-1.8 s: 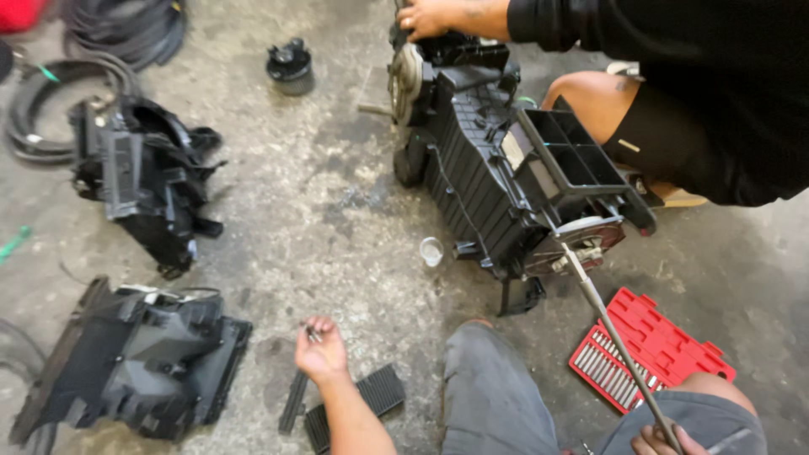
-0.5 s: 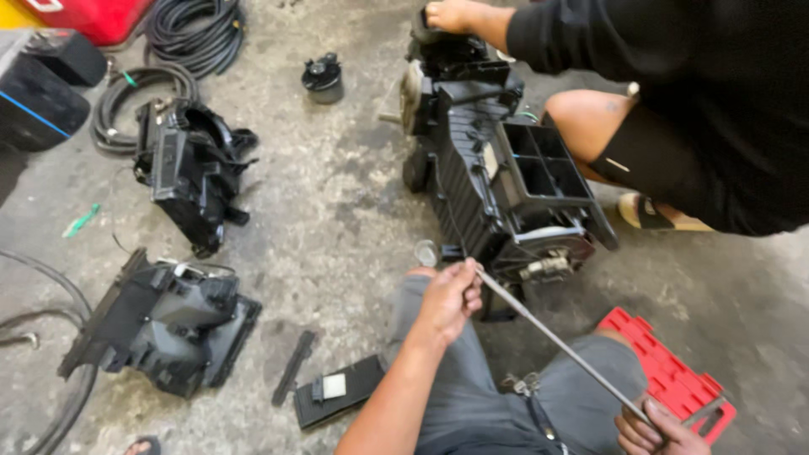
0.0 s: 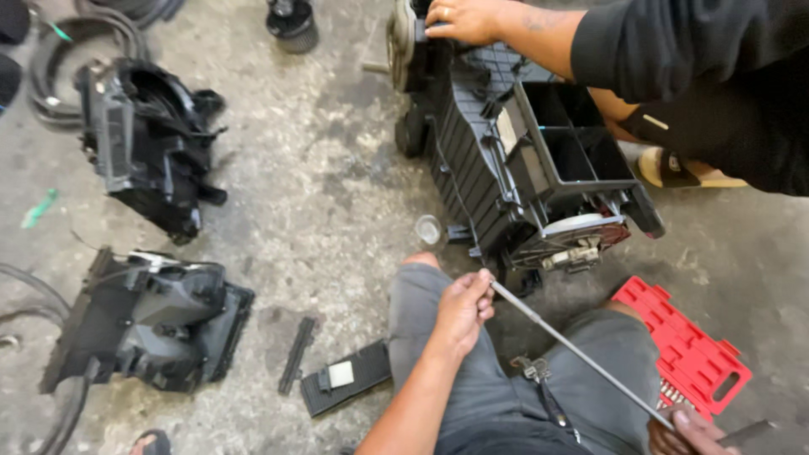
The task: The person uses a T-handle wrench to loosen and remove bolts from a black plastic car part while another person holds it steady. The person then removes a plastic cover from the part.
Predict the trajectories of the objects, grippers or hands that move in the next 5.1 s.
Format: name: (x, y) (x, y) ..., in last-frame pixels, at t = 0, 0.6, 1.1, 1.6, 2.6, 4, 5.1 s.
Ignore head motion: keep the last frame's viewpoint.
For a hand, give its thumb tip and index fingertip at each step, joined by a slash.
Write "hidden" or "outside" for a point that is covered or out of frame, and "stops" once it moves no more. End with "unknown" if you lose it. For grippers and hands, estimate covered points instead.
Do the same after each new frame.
metal T-handle wrench: (592, 365) (591, 335) (585, 318) (562, 289) (519, 171) (573, 292) (613, 330)
left hand: (485, 271)/(488, 281) (487, 248)/(490, 260) (485, 239)/(493, 240) (476, 229)/(481, 231) (458, 219)/(468, 219) (485, 235)/(488, 231) (511, 230)/(518, 241)
right hand: (666, 401)/(657, 421) (688, 388)/(679, 386) (669, 372)/(664, 366) (608, 328)/(620, 324) (532, 161)/(506, 155) (643, 359)/(599, 327) (668, 401)/(659, 382)

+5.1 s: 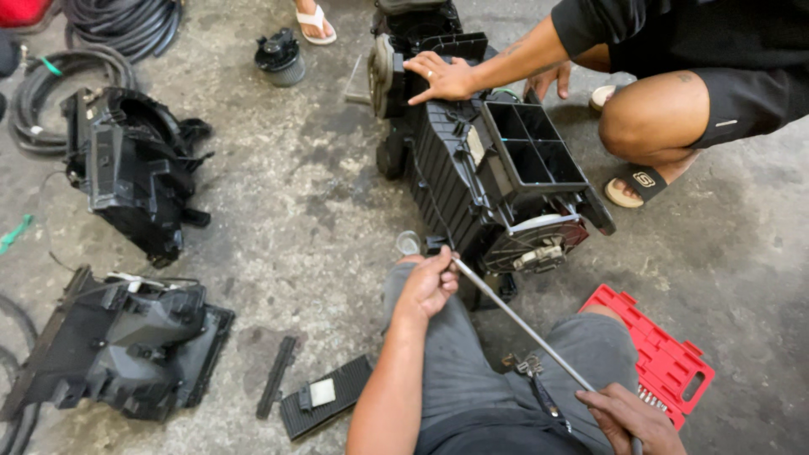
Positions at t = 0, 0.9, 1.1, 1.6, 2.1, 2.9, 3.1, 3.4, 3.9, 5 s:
metal T-handle wrench: (541, 341) (538, 343) (536, 333) (534, 294) (534, 270) (500, 220) (504, 219) (496, 216) (485, 191) (464, 203)
left hand: (445, 247)/(453, 258) (455, 260)/(455, 270) (453, 262)/(456, 268) (452, 261)/(456, 262) (455, 259)/(460, 260) (457, 262)/(450, 256) (459, 257)/(456, 252) (457, 259)/(456, 254) (457, 263)/(457, 257) (440, 265)/(438, 259)
right hand: (595, 411)/(584, 391) (595, 412)/(583, 395) (611, 414)/(575, 375) (636, 357)/(572, 326) (623, 300)/(561, 285) (545, 209)/(487, 207) (558, 214)/(498, 208) (532, 191)/(496, 195) (509, 157)/(478, 144) (456, 166)/(478, 164)

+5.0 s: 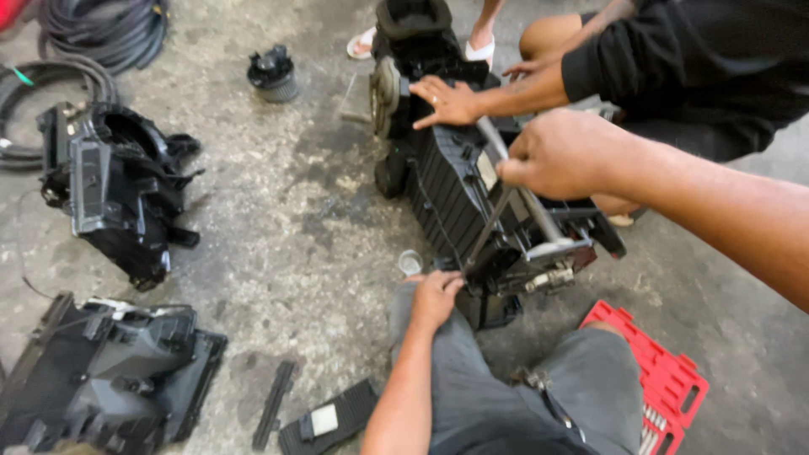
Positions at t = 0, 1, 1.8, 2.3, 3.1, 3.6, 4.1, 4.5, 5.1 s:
metal T-handle wrench: (497, 212) (509, 215) (502, 206) (488, 210) (461, 226) (491, 151) (466, 159) (454, 156) (431, 166)
left hand: (461, 280)/(459, 274) (501, 248)/(482, 246) (502, 250)/(483, 251) (483, 249)/(474, 248) (438, 278)/(433, 274) (452, 236)/(450, 231) (433, 244)/(431, 240) (425, 240)/(425, 238) (406, 247)/(407, 247)
right hand: (506, 170)/(527, 169) (494, 216)/(522, 218) (485, 226)/(505, 219) (495, 216)/(519, 197) (475, 185)/(475, 178) (518, 61)/(526, 63) (477, 85)/(482, 86) (462, 80)/(468, 85) (424, 105)/(425, 100)

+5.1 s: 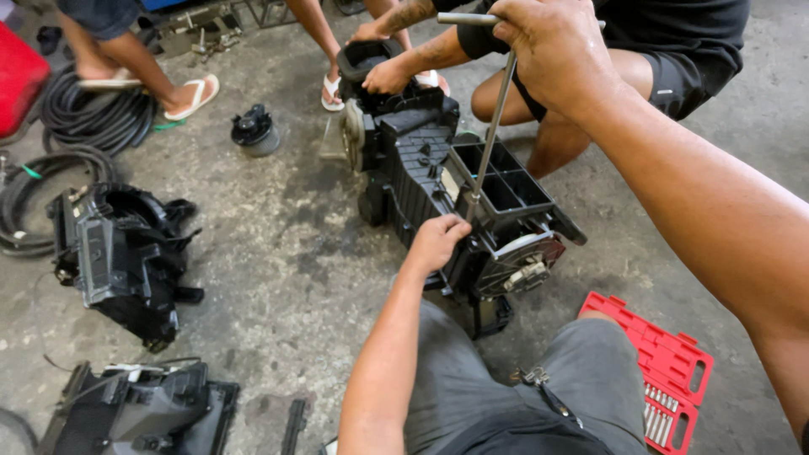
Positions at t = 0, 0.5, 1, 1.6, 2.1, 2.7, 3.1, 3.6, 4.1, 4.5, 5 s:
metal T-handle wrench: (494, 120) (479, 119) (467, 128) (458, 128) (443, 121) (423, 150) (447, 145) (465, 150) (489, 155) (452, 144) (482, 144)
left hand: (466, 228)/(465, 229) (454, 225)/(455, 228) (454, 225)/(446, 220) (456, 214)/(445, 207) (447, 193)/(441, 195) (444, 182)/(433, 186) (451, 186)/(440, 189) (459, 201)/(451, 198) (465, 206)/(460, 204) (456, 203)/(448, 201) (467, 207)/(458, 207)
right hand: (497, 30)/(498, 23) (483, 30)/(478, 21) (464, 45)/(467, 30) (456, 107)/(443, 100) (440, 99)/(440, 74) (412, 95)/(407, 62) unknown

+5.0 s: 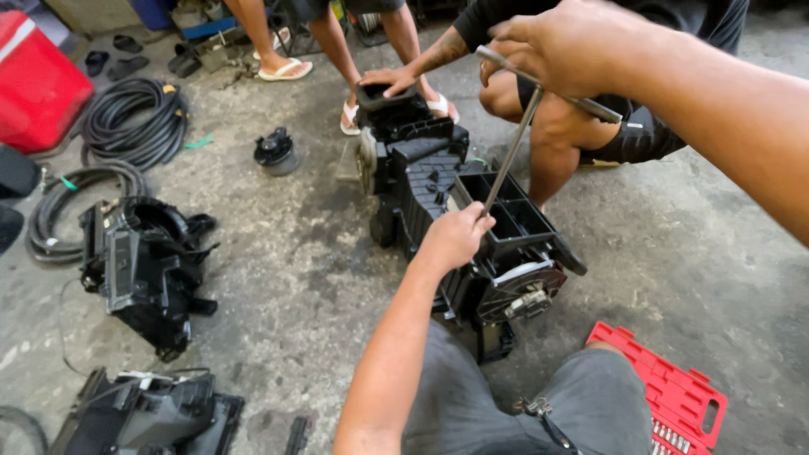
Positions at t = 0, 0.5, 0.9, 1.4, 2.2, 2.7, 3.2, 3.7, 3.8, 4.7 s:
metal T-handle wrench: (511, 154) (507, 151) (477, 162) (489, 160) (471, 171) (502, 190) (591, 278) (599, 276) stops
left hand: (492, 220)/(482, 220) (486, 221)/(479, 223) (473, 224)/(468, 224) (477, 226)/(471, 222) (471, 236)/(468, 230) (459, 257)/(453, 258) (483, 313)/(474, 309) (404, 273)/(410, 273) (403, 268)/(408, 269) (401, 246)/(401, 244)
right hand: (516, 74)/(493, 67) (510, 81)/(531, 85) (506, 123)/(471, 104) (525, 94)/(477, 93) (484, 143)/(469, 121) (517, 124)/(529, 89) (531, 295)/(546, 278) (536, 284)/(555, 271) (535, 283)/(553, 270) (549, 277)/(564, 271)

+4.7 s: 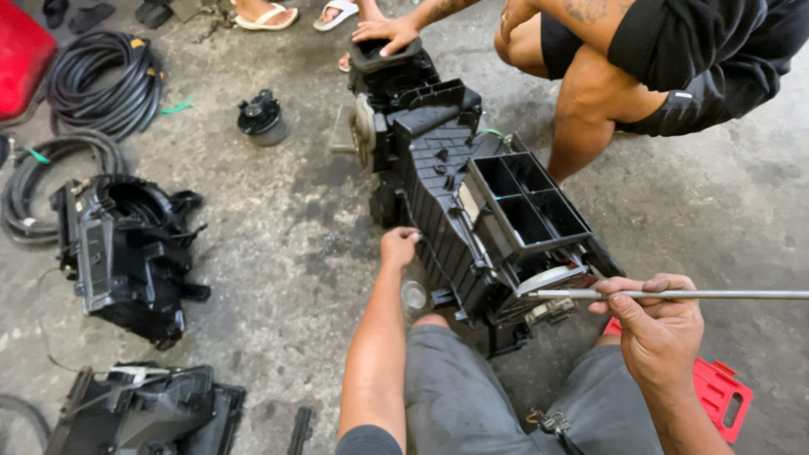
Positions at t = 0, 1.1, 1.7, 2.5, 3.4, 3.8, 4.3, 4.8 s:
metal T-handle wrench: (702, 294) (754, 291) (747, 290) (758, 290) (763, 287) (750, 282) (688, 210) (649, 202)
right hand: (625, 296)/(648, 289) (664, 292)/(690, 286) (657, 290)/(683, 284) (666, 289)/(691, 282) (670, 288)/(695, 281) (654, 284)/(680, 272) (570, 227)/(595, 214) (548, 222)/(571, 209)

